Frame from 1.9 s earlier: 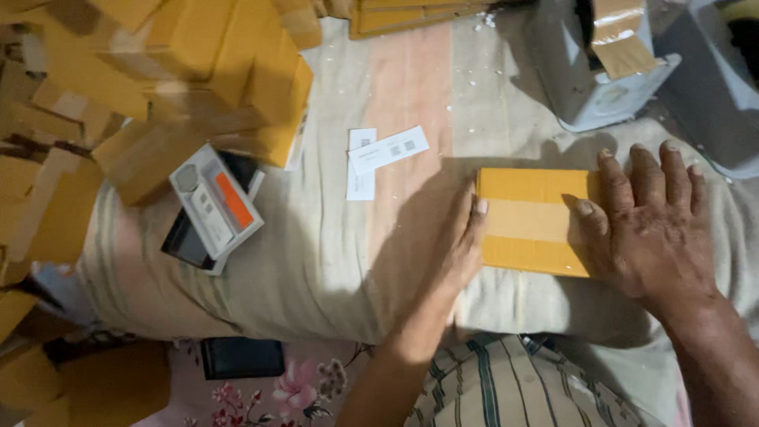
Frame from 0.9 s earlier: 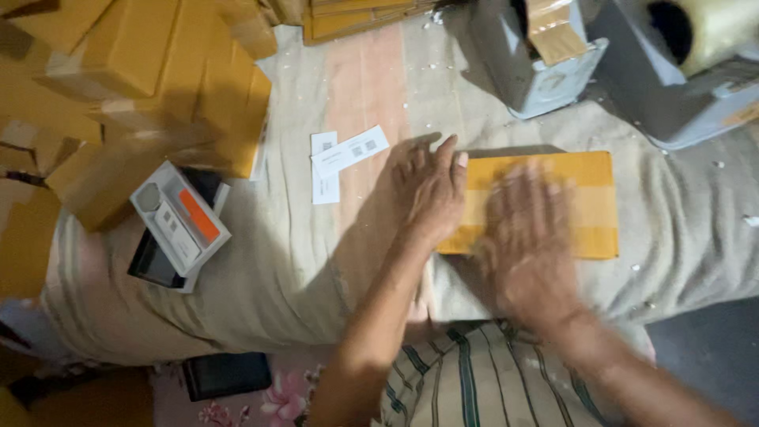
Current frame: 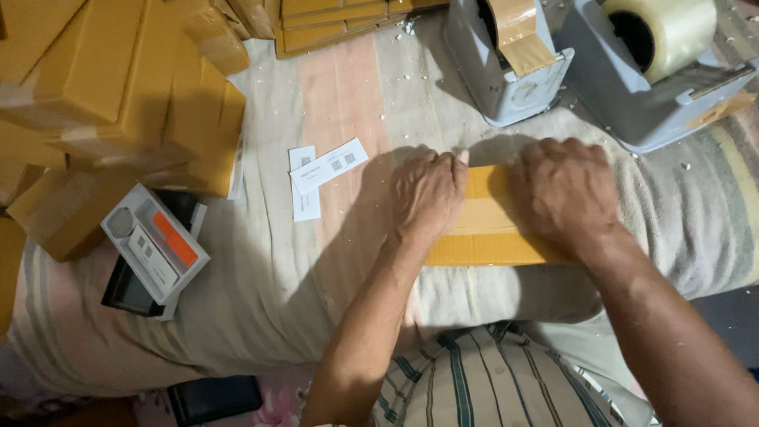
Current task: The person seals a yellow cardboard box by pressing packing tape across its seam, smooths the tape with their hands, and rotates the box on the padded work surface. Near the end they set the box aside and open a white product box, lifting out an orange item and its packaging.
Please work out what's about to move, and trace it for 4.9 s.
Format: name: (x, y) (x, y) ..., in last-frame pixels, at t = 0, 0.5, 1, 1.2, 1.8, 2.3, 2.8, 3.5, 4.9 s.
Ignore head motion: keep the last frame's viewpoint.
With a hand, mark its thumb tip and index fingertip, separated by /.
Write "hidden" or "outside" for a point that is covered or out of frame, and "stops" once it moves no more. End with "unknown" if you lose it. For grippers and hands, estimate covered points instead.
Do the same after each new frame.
yellow cardboard box: (510, 216) (501, 227) (474, 226) (474, 226) (472, 224) (481, 207) (483, 213) (481, 233) (483, 234)
left hand: (457, 157)/(447, 171) (447, 225)/(394, 200) (371, 253)/(379, 202) (397, 289)/(379, 232) (415, 269)/(394, 231) (398, 188)/(407, 175) (393, 225)/(401, 234) (457, 194)/(439, 164) (500, 31)/(493, 44)
right hand: (513, 168)/(532, 170) (546, 182)/(561, 189) (427, 196)/(431, 140) (408, 256)/(395, 200) (416, 247)/(398, 221) (484, 160)/(502, 121) (414, 247)/(415, 185) (445, 305)/(483, 219) (540, 53)/(562, 23)

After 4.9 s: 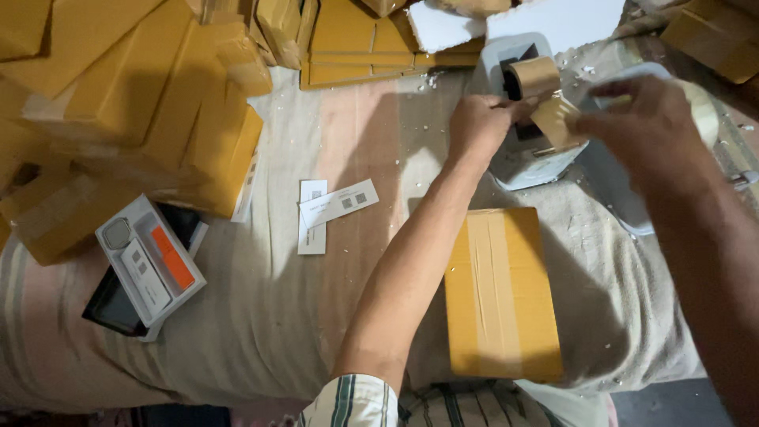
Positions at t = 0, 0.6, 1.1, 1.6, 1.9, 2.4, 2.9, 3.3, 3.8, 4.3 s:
yellow cardboard box: (500, 293) (500, 293) (500, 293) (500, 293) (500, 293) (500, 293) (500, 293) (500, 293) (496, 289) (535, 283)
strip of brown packing tape: (555, 121) (557, 153) (550, 170) (550, 183) (543, 187) (537, 191) (489, 206) (484, 207) (484, 213) (532, 234)
left hand: (530, 98)/(520, 107) (536, 102)/(523, 105) (518, 149)/(509, 174) (547, 148)/(527, 182) (554, 165)/(530, 183) (520, 192)/(509, 193) (467, 215)/(458, 209) (461, 218)/(454, 197) (478, 228)/(442, 210) (517, 245)/(479, 208)
right hand: (569, 127)/(591, 101) (576, 164)/(604, 140) (571, 181)/(592, 164) (557, 192)/(577, 179) (549, 194)/(563, 187) (563, 203)/(576, 176) (500, 206)/(501, 121) (489, 210)/(494, 124) (491, 235)/(523, 217) (552, 226)/(593, 191)

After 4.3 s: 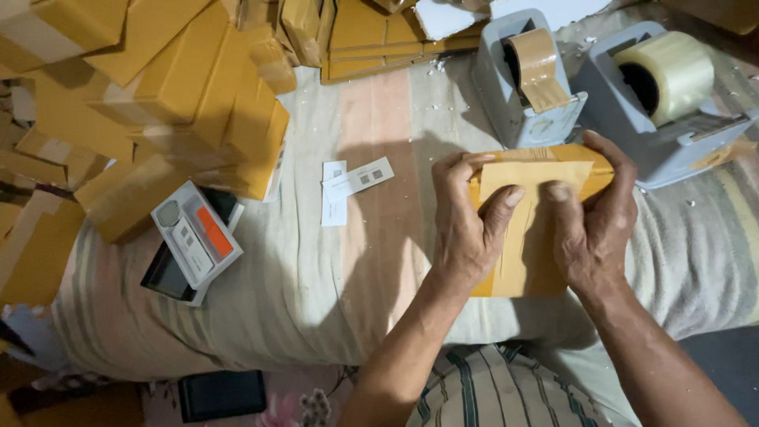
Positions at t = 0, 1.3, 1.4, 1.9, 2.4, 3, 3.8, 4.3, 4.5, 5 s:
yellow cardboard box: (534, 217) (539, 224) (536, 224) (538, 239) (544, 240) (545, 265) (542, 242) (511, 224) (512, 227) (528, 223)
strip of brown packing tape: (534, 181) (527, 216) (535, 216) (530, 232) (538, 233) (533, 264) (535, 240) hidden hidden hidden
left hand: (519, 190)/(482, 161) (516, 208)/(490, 217) (510, 206)/(475, 201) (498, 235)/(466, 209) (494, 247)/(499, 210) (479, 248)/(496, 223) (555, 273)/(502, 204) (434, 218)/(444, 231) (438, 221)/(450, 236) (438, 259)/(434, 205)
right hand: (553, 173)/(592, 138) (574, 202)/(599, 215) (588, 199)/(615, 202) (547, 221)/(566, 202) (631, 227)/(630, 191) (618, 243)/(621, 211) (593, 177)/(588, 166) (437, 229)/(450, 178) (601, 236)/(644, 192) (609, 223)/(607, 206)

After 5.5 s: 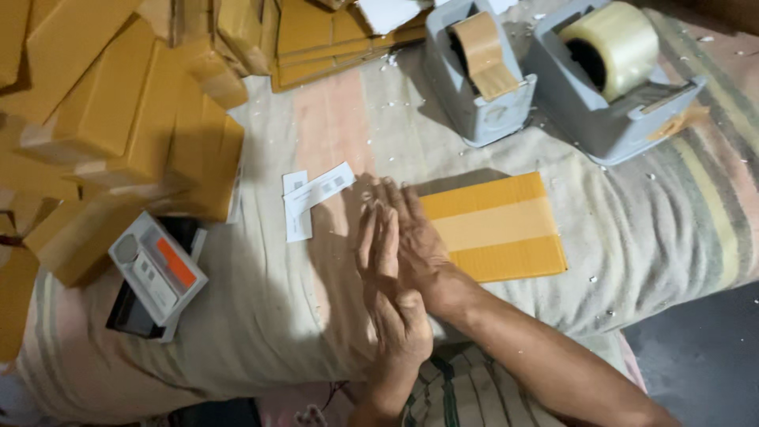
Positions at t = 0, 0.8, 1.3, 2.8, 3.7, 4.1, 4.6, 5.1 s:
yellow cardboard box: (484, 230) (481, 222) (478, 222) (496, 214) (481, 194) (511, 230) (501, 222) (499, 231)
left hand: (405, 293)/(391, 215) (448, 173)/(430, 186) (424, 182)/(407, 183) (488, 265)/(465, 187) (456, 253)/(441, 199) (453, 232)/(434, 192) (416, 208)/(410, 185) (420, 212)/(417, 192)
right hand: (383, 256)/(374, 202) (468, 188)/(483, 179) (484, 172)/(502, 170) (500, 258)/(517, 165) (535, 250)/(537, 182) (562, 187)/(567, 150) (414, 207)/(426, 198) (487, 191)/(520, 181)

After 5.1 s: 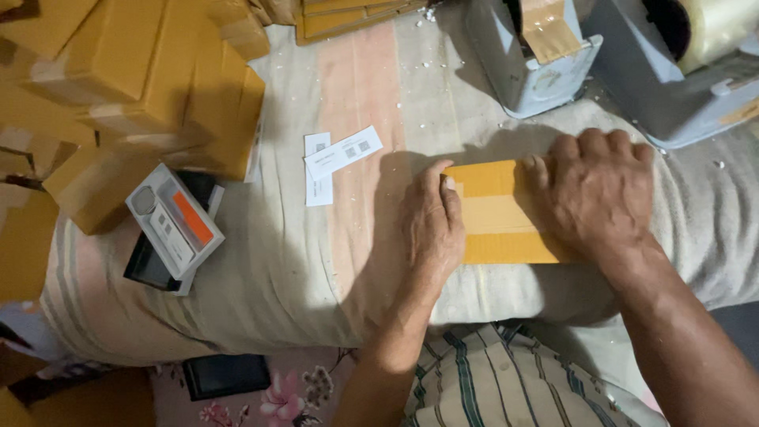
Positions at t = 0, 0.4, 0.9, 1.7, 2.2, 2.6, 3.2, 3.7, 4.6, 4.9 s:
yellow cardboard box: (534, 211) (531, 177) (560, 178) (530, 180) stops
left hand: (448, 184)/(447, 162) (469, 147)/(460, 124) (495, 158)/(482, 127) (481, 165)/(459, 136) (475, 166)/(460, 136) (475, 168)/(460, 135) (478, 167)/(461, 135) (474, 167)/(460, 135) (477, 162)/(461, 133) (478, 163)/(461, 133)
right hand: (526, 166)/(563, 158) (507, 140)/(555, 120) (521, 172)/(571, 110) (532, 167)/(573, 116) (553, 158)/(574, 123) (542, 160)/(577, 123) (529, 167)/(576, 122) (539, 157)/(574, 121) (536, 154)/(575, 122) (533, 154)/(576, 120)

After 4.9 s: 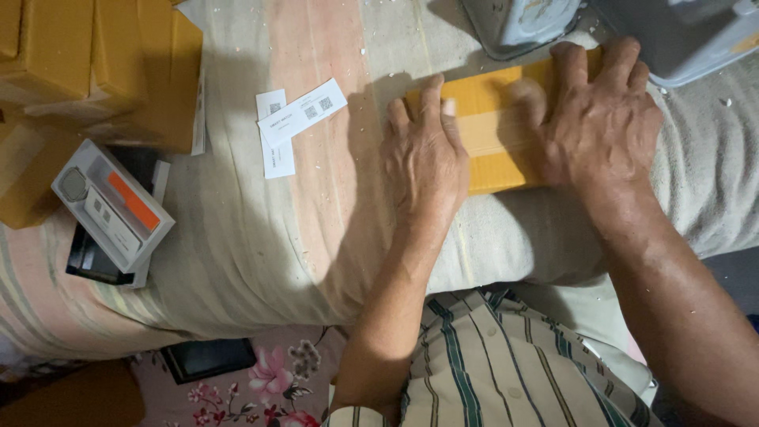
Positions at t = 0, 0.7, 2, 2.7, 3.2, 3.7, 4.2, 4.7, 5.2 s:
yellow cardboard box: (512, 126) (512, 126) (507, 120) (524, 112) (507, 117) (514, 121) (514, 116) (508, 119) (509, 110)
left hand: (456, 110)/(435, 75) (452, 107)/(433, 78) (418, 100)/(397, 77) (456, 113)/(423, 73) (426, 134)/(388, 96) (444, 84)/(435, 81) (457, 51)/(451, 67) (410, 91)/(387, 64) (460, 189)/(437, 109)
right hand: (518, 96)/(568, 51) (535, 91)/(568, 55) (571, 84)/(598, 38) (480, 135)/(487, 65) (583, 104)/(637, 36) (505, 93)/(523, 50) (467, 76)/(477, 63) (568, 102)/(603, 48) (516, 180)/(518, 77)

